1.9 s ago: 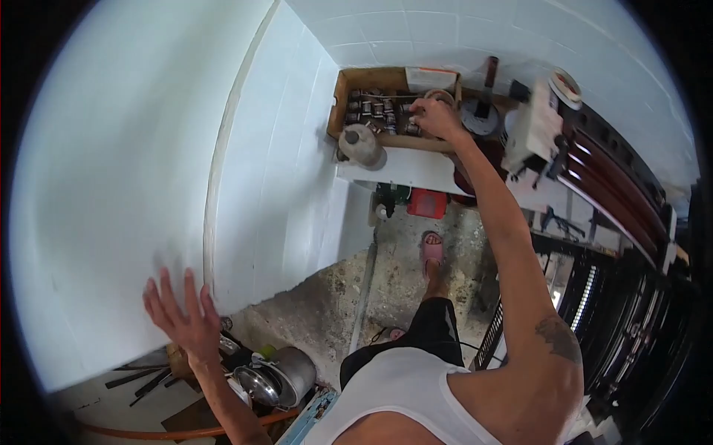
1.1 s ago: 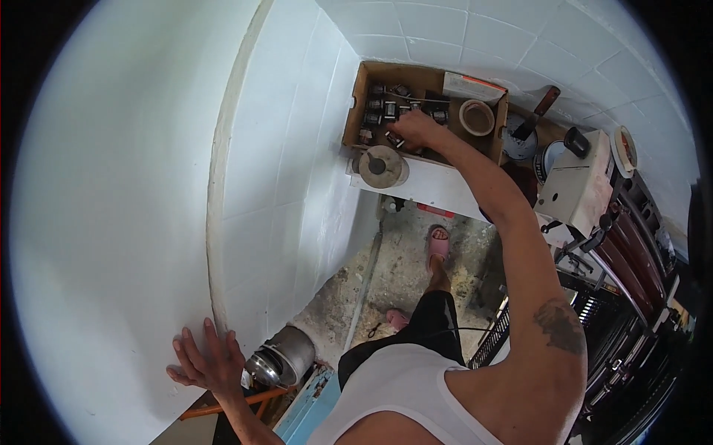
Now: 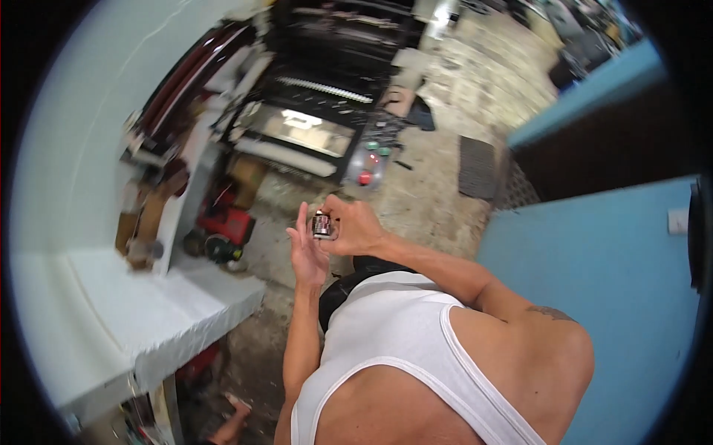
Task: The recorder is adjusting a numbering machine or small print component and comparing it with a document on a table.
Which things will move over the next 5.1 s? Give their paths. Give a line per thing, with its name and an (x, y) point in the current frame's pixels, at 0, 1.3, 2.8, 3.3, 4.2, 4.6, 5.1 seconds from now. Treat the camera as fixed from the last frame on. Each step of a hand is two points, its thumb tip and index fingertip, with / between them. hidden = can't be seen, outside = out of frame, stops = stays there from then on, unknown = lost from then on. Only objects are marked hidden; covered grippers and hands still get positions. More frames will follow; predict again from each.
metal numbering machine: (323, 226) (523, 34) outside outside outside outside outside
thin dark stylus tool: hidden (552, 91) outside outside outside outside outside
left hand: (287, 228)/(310, 205) (515, 30)/(526, 40) outside outside outside outside outside
right hand: (324, 238)/(331, 213) (557, 94)/(554, 94) outside outside outside outside outside

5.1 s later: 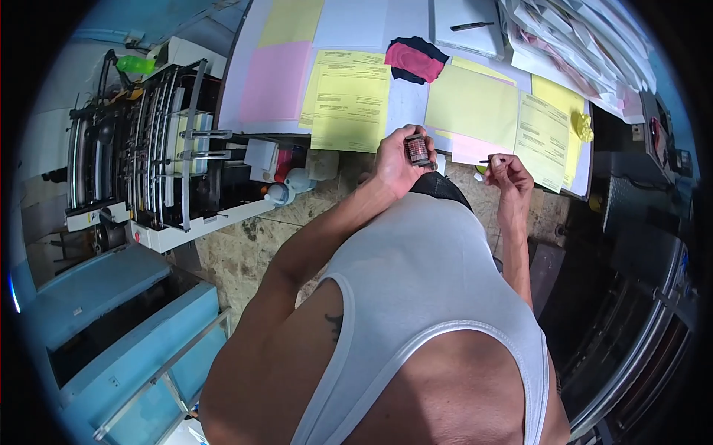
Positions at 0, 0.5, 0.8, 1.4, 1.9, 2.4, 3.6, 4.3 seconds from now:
metal numbering machine: (418, 150) (427, 143) (442, 153) (465, 168) (470, 156) (473, 160) (457, 176) (466, 180)
thin dark stylus tool: (490, 161) (470, 162) (479, 163) (491, 175) (487, 174) (491, 170) (493, 176) (499, 178)
left hand: (410, 126)/(421, 134) (418, 114)/(431, 124) (441, 117)/(458, 136) (465, 193)/(484, 153) (465, 145)/(485, 149) (486, 186)/(489, 151) (477, 202)/(481, 177) (480, 208)/(486, 181)
right hand: (496, 158)/(491, 161) (477, 159)/(472, 160) (485, 159)/(482, 158) (501, 171)/(492, 167) (496, 171)/(490, 168) (491, 169)/(486, 169) (494, 177)/(490, 170) (500, 179)/(497, 173)

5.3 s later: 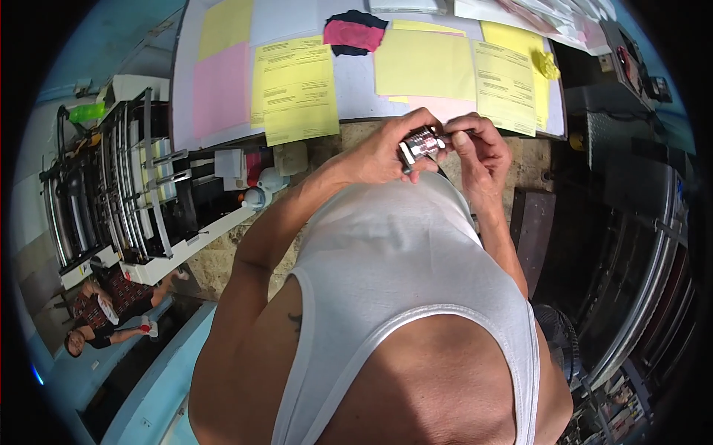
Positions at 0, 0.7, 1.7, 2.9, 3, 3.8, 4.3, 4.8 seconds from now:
metal numbering machine: (420, 147) (428, 149) (416, 134) (431, 128) (432, 125) (435, 130) (439, 133) (439, 136)
thin dark stylus tool: (455, 135) (459, 138) (461, 132) (472, 125) (475, 124) (465, 135) stops
left hand: (439, 167)/(446, 139) (441, 172)/(445, 145) (434, 154)/(428, 118) (444, 151)/(456, 120) (443, 143)/(455, 114) (447, 143)/(448, 108) (443, 145)/(450, 112) (445, 149)/(449, 116)
right hand: (458, 134)/(451, 127) (461, 135)/(456, 129) (468, 131)/(463, 126) (475, 125)/(473, 120) (478, 126)/(476, 121) (463, 138)/(468, 130) (469, 137)/(471, 131) (469, 137)/(469, 135)

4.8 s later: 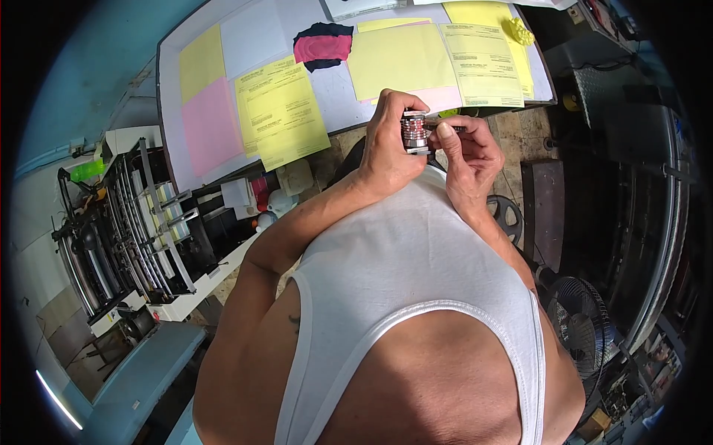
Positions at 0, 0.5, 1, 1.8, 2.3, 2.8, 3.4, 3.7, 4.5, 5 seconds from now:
left hand: (425, 142)/(419, 109) (432, 147)/(423, 113) (433, 151)/(422, 117) (435, 153)/(424, 120) (432, 152)/(423, 118) (432, 150)/(424, 114) (439, 149)/(428, 115) stops

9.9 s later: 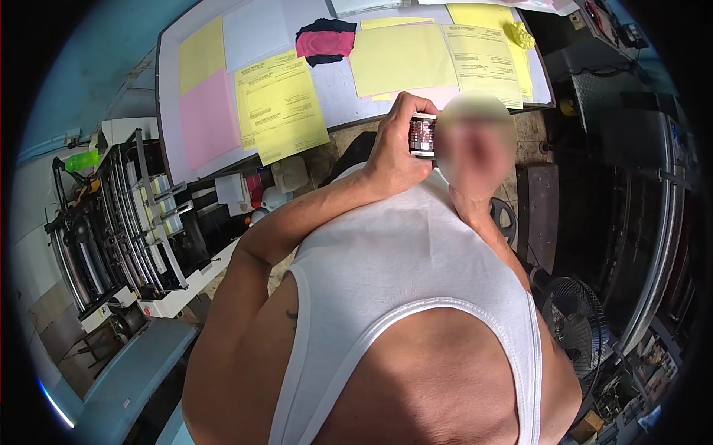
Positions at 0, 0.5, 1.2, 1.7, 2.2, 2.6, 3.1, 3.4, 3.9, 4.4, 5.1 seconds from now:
metal numbering machine: (422, 135) (423, 138) (425, 140) (428, 146) (430, 150) (430, 150) (429, 145) (429, 142) (431, 133) (428, 132) (431, 137)
thin dark stylus tool: (452, 130) (452, 132) (456, 137) (461, 144) (459, 150) (459, 148) (459, 141) (459, 137) (459, 128) stops
left hand: (438, 152)/(430, 119) (438, 155)/(430, 121) (441, 158)/(433, 124) (444, 165)/(437, 130) (446, 168)/(437, 134) (445, 166)/(439, 134) (444, 164)/(437, 129) (443, 160)/(437, 127) (443, 151)/(437, 117) stops
right hand: (451, 127)/(450, 123) (451, 130)/(450, 125) (453, 137)/(453, 128) (460, 143)/(459, 137) (457, 149)/(455, 142) (459, 147)/(458, 142) (460, 142)/(458, 137) (458, 136)/(457, 133) (458, 127)/(456, 123) stops

